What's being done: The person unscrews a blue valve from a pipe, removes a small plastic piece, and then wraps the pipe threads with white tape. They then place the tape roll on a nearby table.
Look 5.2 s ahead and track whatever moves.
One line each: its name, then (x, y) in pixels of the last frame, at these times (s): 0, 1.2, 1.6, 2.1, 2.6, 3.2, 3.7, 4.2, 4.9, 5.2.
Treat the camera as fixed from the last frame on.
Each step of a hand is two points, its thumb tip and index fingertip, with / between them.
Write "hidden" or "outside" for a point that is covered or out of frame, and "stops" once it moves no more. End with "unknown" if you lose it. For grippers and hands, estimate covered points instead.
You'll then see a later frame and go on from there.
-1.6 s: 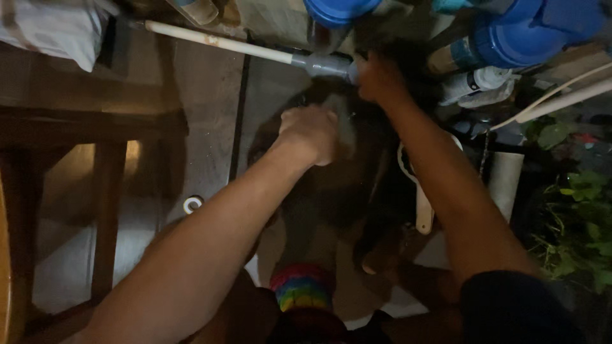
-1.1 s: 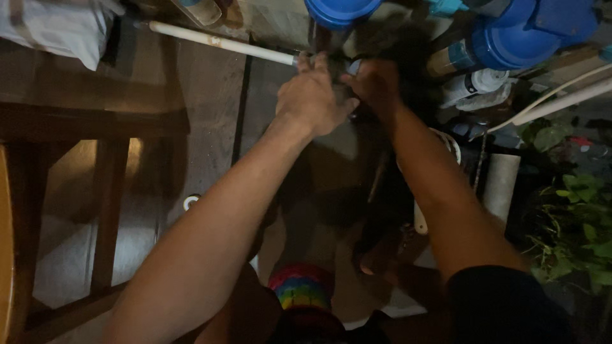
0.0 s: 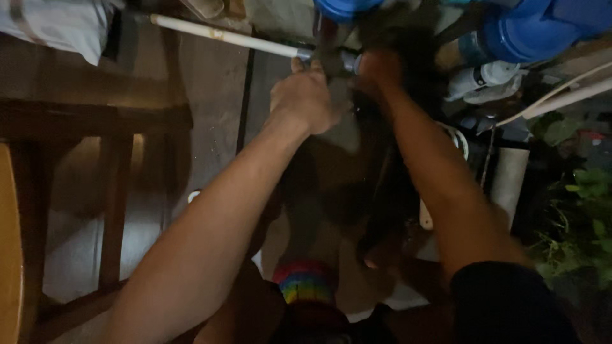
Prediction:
grey threaded plastic valve cap: (362, 64) (363, 65) (365, 64) (356, 62) (362, 63) (364, 61) (360, 62) (382, 63) (395, 113) (354, 92)
left hand: (350, 104)/(311, 55) (352, 111)/(314, 64) (358, 111)/(316, 61) (354, 112)/(317, 64) (361, 108)/(322, 64) (358, 113)/(323, 72) (359, 112)/(322, 61) (356, 112)/(318, 63) (380, 110)/(377, 99) (332, 83)/(337, 86)
right hand: (339, 70)/(360, 70) (349, 61)/(373, 60) (350, 49)/(376, 61) (340, 56)/(360, 58) (345, 75)/(358, 54) (341, 72)/(362, 64) (356, 83)/(356, 51) (358, 66)/(371, 34) (419, 122)/(399, 98) (388, 85)/(380, 81)

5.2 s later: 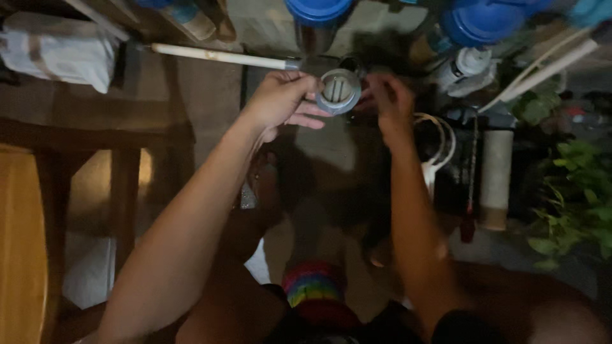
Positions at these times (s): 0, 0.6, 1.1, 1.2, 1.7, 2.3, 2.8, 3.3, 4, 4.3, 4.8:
grey threaded plastic valve cap: (338, 91) (329, 78) (359, 74) (375, 68) (403, 157) (415, 162) (413, 161) (394, 112) (415, 187) (430, 229) (437, 255)
white thread seal tape spool: (201, 207) (201, 207) (201, 207) (201, 207) (201, 207) (184, 184) (264, 263) (169, 298) (253, 289) (355, 288) (382, 294)
yellow tape cover ring: (201, 207) (201, 207) (201, 207) (201, 207) (201, 207) (183, 185) (262, 273) (162, 310) (251, 302) (359, 301) (386, 307)
left hand: (316, 84)/(321, 87) (307, 63)/(320, 74) (323, 63)/(323, 52) (281, 68)/(291, 51) (226, 203)/(198, 190) (207, 191)/(177, 160) (255, 229)/(271, 187) (159, 279)/(167, 234) (224, 274)/(251, 244) (330, 266)/(348, 251) (352, 280)/(363, 273)
right hand: (371, 84)/(364, 82) (340, 76)/(345, 76) (397, 106)/(385, 89) (392, 84)/(387, 83) (415, 159)/(417, 150) (444, 167)/(443, 167) (435, 165)/(430, 158) (391, 109)/(408, 109) (435, 187)/(432, 171) (444, 224)/(441, 209) (471, 252)/(478, 236)

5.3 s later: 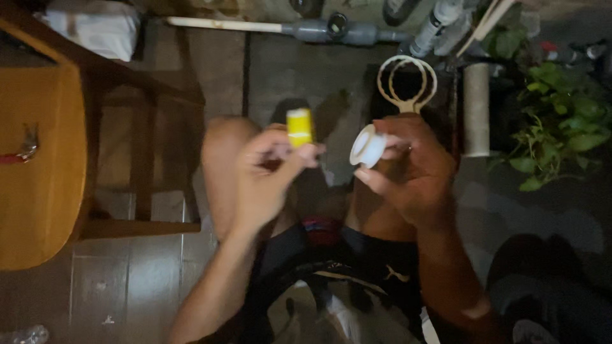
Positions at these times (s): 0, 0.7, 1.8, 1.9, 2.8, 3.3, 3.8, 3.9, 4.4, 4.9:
white thread seal tape spool: (368, 146) (353, 143) (309, 168) (312, 171) (299, 144) (318, 134) (348, 155) (358, 160) (377, 198) (365, 161)
yellow tape cover ring: (299, 127) (50, 185) stops
left hand: (310, 152)/(305, 147) (58, 197)/(49, 193) (312, 183)/(312, 146) (312, 188)/(313, 154) (303, 152)/(320, 115) (326, 171)/(329, 112) (368, 168)/(366, 151) (370, 179)/(375, 143) (387, 225)/(398, 196) (377, 181)/(376, 153)
right hand: (359, 172)/(379, 130) (360, 161)/(365, 125) (439, 152)/(443, 104) (484, 80)/(500, 38) (320, 155)/(310, 140) (333, 135)/(341, 128) (392, 156)/(396, 146) (399, 166)/(405, 158) (412, 190)/(418, 188) (416, 156)/(424, 157)

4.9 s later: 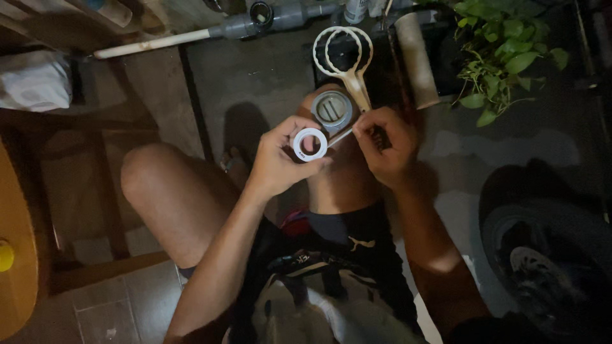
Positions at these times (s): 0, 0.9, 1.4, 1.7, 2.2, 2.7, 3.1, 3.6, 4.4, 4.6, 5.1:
grey threaded plastic valve cap: (331, 109) (331, 109) (331, 109) (332, 109) (333, 108) (345, 103) (336, 115) (330, 133) (341, 160) (344, 157) (329, 168)
white thread seal tape spool: (310, 144) (311, 138) (315, 138) (315, 137) (316, 135) (306, 124) (304, 130) (297, 131) (307, 149) (305, 147) (302, 147)
left hand: (327, 160)/(319, 133) (329, 144)/(313, 120) (332, 146)/(315, 121) (331, 144)/(314, 119) (333, 143)/(316, 117) (325, 135)/(312, 103) (322, 140)/(316, 111) (311, 141)/(314, 125) (323, 163)/(322, 153) (323, 156)/(322, 148) (299, 136)/(310, 150)
right hand: (357, 126)/(364, 124) (353, 110)/(359, 105) (352, 108)/(354, 102) (355, 116)/(352, 102) (334, 131)/(346, 89) (343, 128)/(358, 82) (338, 140)/(343, 93) (336, 158)/(327, 121) (364, 165)/(336, 143) (367, 161)/(339, 145) (372, 164)/(329, 143)

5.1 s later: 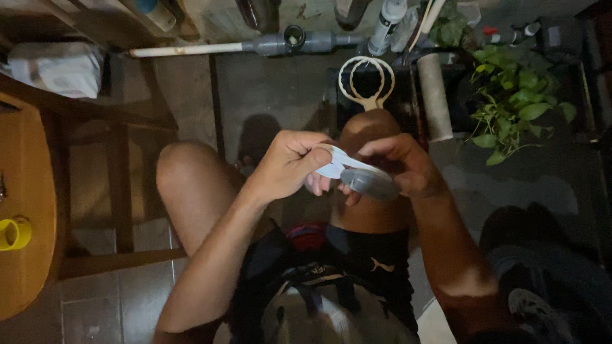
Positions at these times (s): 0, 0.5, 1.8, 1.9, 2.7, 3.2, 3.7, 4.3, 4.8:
grey threaded plastic valve cap: (369, 182) (353, 163) (323, 117) (328, 103) (325, 73) (321, 73) (317, 88) (312, 100) (315, 119)
white thread seal tape spool: (331, 161) (319, 145) (307, 144) (310, 136) (295, 117) (301, 113) (293, 120) (290, 125) (278, 132)
left hand: (331, 150)/(337, 165) (314, 124)/(332, 130) (294, 107)/(329, 115) (294, 118)/(317, 112) (305, 117)/(310, 98) (301, 125)/(311, 99) (284, 125)/(303, 116) (277, 133)/(308, 113) (294, 141)/(305, 133)
right hand: (399, 184)/(358, 160) (382, 166)/(352, 137) (316, 144)/(345, 99) (320, 129)/(344, 84) (327, 86)/(343, 60) (315, 93)/(340, 44) (334, 88)/(330, 57) (317, 109)/(319, 72) (323, 128)/(316, 92)

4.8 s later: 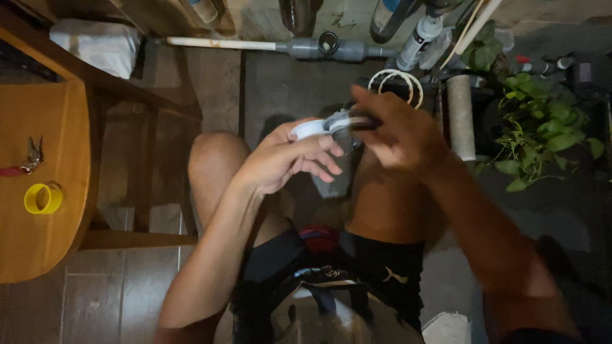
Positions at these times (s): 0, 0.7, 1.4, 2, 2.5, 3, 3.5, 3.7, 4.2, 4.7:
grey threaded plastic valve cap: (349, 122) (357, 124) (359, 135) (350, 140) (343, 119) (354, 121) (349, 131) (353, 124) (344, 125) (344, 122)
white thread seal tape spool: (310, 131) (314, 130) (310, 113) (335, 93) (315, 94) (308, 94) (320, 92) (322, 85) (325, 78) (322, 78)
left hand: (325, 142)/(335, 135) (316, 117)/(337, 116) (307, 106)/(312, 105) (333, 89)/(329, 87) (312, 91)/(301, 92) (303, 87)/(298, 91) (316, 85)/(305, 86) (320, 80)/(312, 81) (320, 77)/(307, 76) (316, 75)/(303, 78)
right hand: (354, 132)/(355, 96) (359, 157)/(360, 101) (368, 161)/(351, 112) (378, 153)/(359, 111) (356, 132)/(363, 102) (363, 136)/(371, 102) (367, 132)/(360, 101) (371, 127)/(372, 103) (362, 120)/(353, 101) (357, 126)/(364, 109)

